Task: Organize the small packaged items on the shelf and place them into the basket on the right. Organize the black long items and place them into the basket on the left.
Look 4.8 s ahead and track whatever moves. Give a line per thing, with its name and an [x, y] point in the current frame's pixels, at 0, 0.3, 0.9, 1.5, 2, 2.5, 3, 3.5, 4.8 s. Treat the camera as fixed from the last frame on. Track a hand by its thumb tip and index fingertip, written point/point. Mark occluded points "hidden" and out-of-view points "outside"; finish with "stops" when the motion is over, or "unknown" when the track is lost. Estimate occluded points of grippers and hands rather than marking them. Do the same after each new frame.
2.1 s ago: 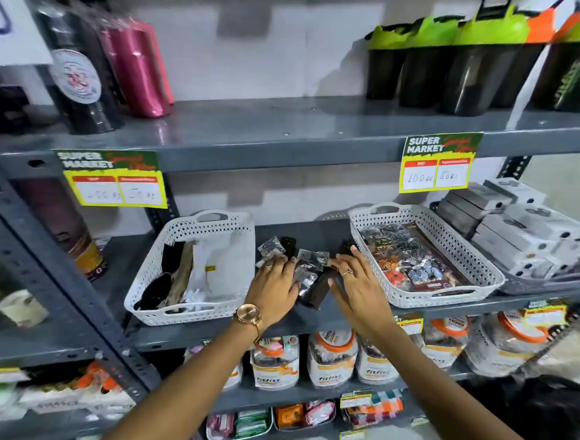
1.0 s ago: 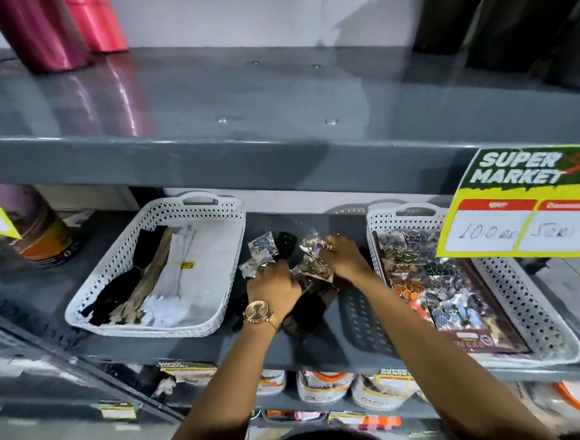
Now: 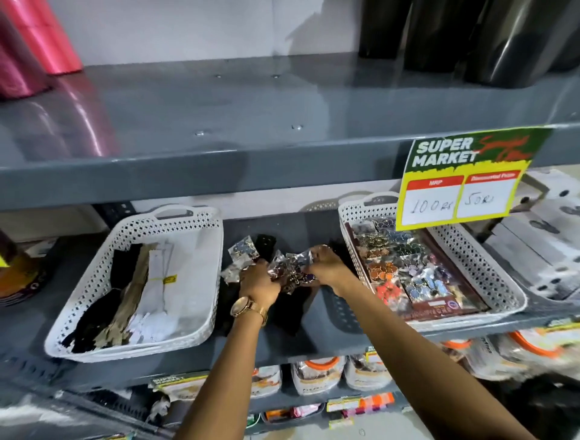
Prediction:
black zipper bundle: [264, 247] [264, 247] [271, 274] [282, 234] [223, 223] [249, 247] [241, 260] [229, 286] [229, 286]
dark brown zipper bundle: [295, 299] [295, 299] [315, 289] [293, 249] [234, 230] [261, 258] [261, 259] [249, 252] [313, 278]
clear packet of pale buttons: hidden hidden hidden hidden hidden hidden hidden [282, 271] [471, 285]
clear packet of copper buttons: [292, 270] [280, 279] [290, 277] [290, 277] [290, 277] [330, 283] [335, 281] stops
clear packet of small metallic buttons: [242, 250] [242, 250] [242, 250] [242, 250] [267, 252] [294, 254] [302, 260] stops
left hand: [286, 280]/[271, 270] [265, 287]/[241, 271] [267, 292]/[277, 266] [313, 268]/[304, 251] [231, 250]/[231, 230] [267, 270]/[259, 257] [253, 280]/[246, 275] [269, 279]/[269, 258] [343, 294]/[326, 282]
right hand: [302, 272]/[304, 259] [309, 263]/[318, 254] [317, 269]/[325, 274] [298, 227]/[297, 231] [237, 280]/[237, 252] [274, 275]/[275, 257] [262, 270]/[273, 268] [291, 257]/[290, 257] [451, 283]/[449, 275]

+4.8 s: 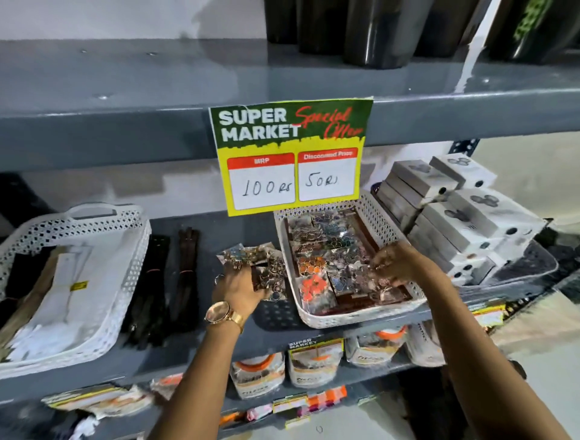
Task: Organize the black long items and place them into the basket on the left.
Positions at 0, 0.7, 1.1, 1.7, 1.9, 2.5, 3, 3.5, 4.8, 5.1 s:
clear packet of pale buttons: [381, 275] hidden hidden hidden [367, 278] stops
clear packet of dark round buttons: [270, 283] [268, 281] [260, 258] [314, 287] stops
clear packet of copper buttons: [267, 270] [267, 270] [267, 270] [254, 276] [252, 283] [301, 225] [353, 241] [343, 253] stops
clear packet of blue and gold buttons: [254, 257] [254, 257] [254, 257] [254, 257] [254, 257] [254, 257] [267, 254] [261, 243] [304, 260] [304, 260]
clear packet of small metallic buttons: [232, 257] [232, 257] [232, 257] [232, 257] [232, 257] [232, 257] [232, 257] [232, 257] [258, 228] [302, 224]
left hand: [269, 291]/[254, 279] [262, 297]/[259, 276] [262, 269]/[255, 247] [260, 286]/[243, 274] [257, 292]/[238, 276] [291, 234]/[285, 224] [264, 262]/[267, 253] [265, 234]/[251, 220] [250, 221]/[243, 212] [282, 211]/[285, 209]
right hand: [374, 273]/[374, 266] [330, 249]/[336, 237] [270, 249]/[264, 226] [320, 280]/[324, 268] [325, 273]/[330, 257] [303, 224]/[303, 213] [349, 245]/[350, 237] [306, 214]/[305, 204] [305, 214]/[302, 202] [312, 199]/[309, 195]

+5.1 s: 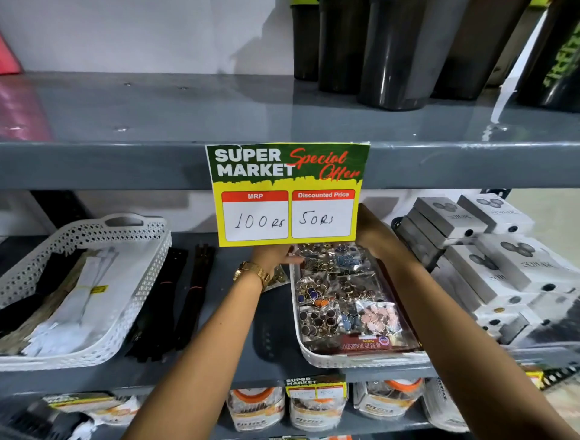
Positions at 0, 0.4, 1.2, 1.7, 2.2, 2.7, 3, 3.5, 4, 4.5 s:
black zipper bundle: [160, 301] [160, 301] [160, 301] [160, 301] [144, 271] [125, 267] [148, 297] [25, 274] [38, 307] [35, 314]
dark brown zipper bundle: [196, 290] [196, 290] [196, 290] [196, 290] [196, 290] [101, 264] [123, 289] outside outside outside
clear packet of gold buttons: [277, 278] [278, 277] [316, 260] [331, 253] [350, 265] stops
left hand: [294, 238]/[297, 237] [277, 275]/[268, 273] [264, 241]/[263, 234] [244, 243]/[245, 239] [187, 287]/[180, 279] [171, 284]/[172, 276] [191, 286]/[198, 273] [110, 256]/[116, 239] [101, 310]/[108, 278] [100, 290]/[108, 291]
right hand: [325, 230]/[322, 226] [357, 249]/[351, 248] [320, 225]/[314, 221] [319, 254]/[328, 245] [244, 247]/[250, 252] [195, 277]/[208, 273] [217, 276]/[231, 282] [164, 246]/[163, 255] [104, 263]/[112, 261] [116, 292]/[129, 279]

